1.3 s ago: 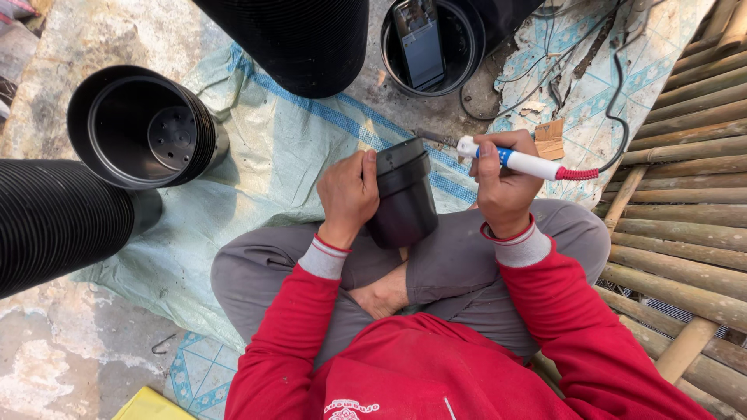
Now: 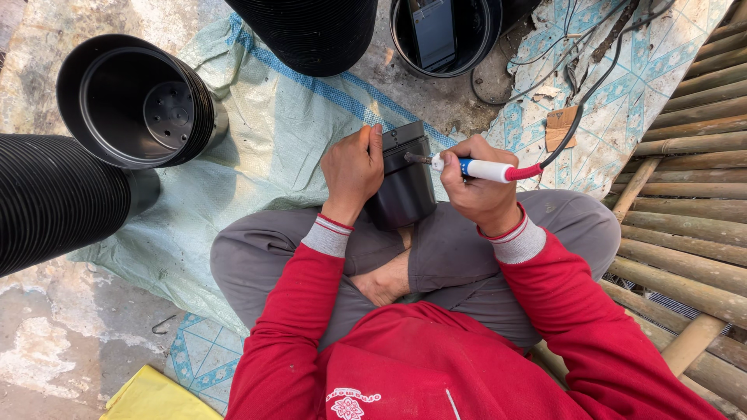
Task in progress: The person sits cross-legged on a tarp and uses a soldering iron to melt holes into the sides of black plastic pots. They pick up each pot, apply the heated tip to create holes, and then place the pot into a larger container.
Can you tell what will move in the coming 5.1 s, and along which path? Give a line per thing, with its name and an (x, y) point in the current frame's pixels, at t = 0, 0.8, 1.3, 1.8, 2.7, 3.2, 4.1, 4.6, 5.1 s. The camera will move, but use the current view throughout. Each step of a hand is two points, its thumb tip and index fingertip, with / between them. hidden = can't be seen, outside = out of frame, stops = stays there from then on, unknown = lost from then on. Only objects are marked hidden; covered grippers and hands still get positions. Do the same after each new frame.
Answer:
white and blue soldering iron: (467, 167) (454, 166) (451, 171) (483, 118) (476, 126) (485, 157) (473, 164) (464, 162) (455, 162)
black plastic pot: (399, 178) (401, 181) (398, 181) (413, 198) (425, 202) (404, 180) stops
left hand: (379, 126)/(372, 151) (379, 128)/(372, 152) (378, 129)/(371, 153) (329, 135)/(362, 143) (389, 157)/(379, 178) (377, 130)/(373, 151) stops
right hand: (446, 153)/(450, 156) (432, 154)/(441, 160) (438, 159)/(445, 164) (508, 101)/(483, 104) (461, 115)/(455, 117) (469, 144)/(465, 145) (454, 153)/(453, 155) (443, 153)/(443, 155) (434, 154)/(436, 158)

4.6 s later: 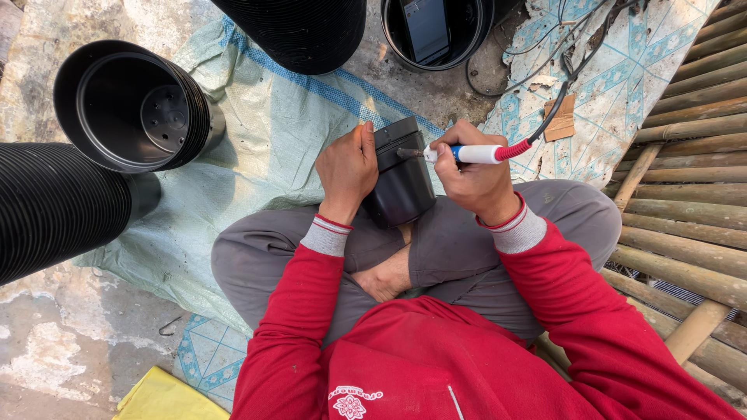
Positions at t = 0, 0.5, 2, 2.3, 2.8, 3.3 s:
white and blue soldering iron: (460, 154) (450, 154) (599, 83) (597, 81) (587, 78) (573, 80)
black plastic pot: (398, 174) (398, 175) (48, 93) (16, 103) (136, 115) hidden
left hand: (370, 124)/(367, 149) (370, 124)/(366, 148) (132, 136)/(113, 128) (137, 146)/(124, 138) (252, 194)/(257, 172) unknown
right hand: (438, 145)/(439, 147) (429, 147)/(431, 151) (623, 68)/(602, 74) (617, 66)/(595, 72) (607, 60)/(585, 69) (591, 61)/(575, 71)

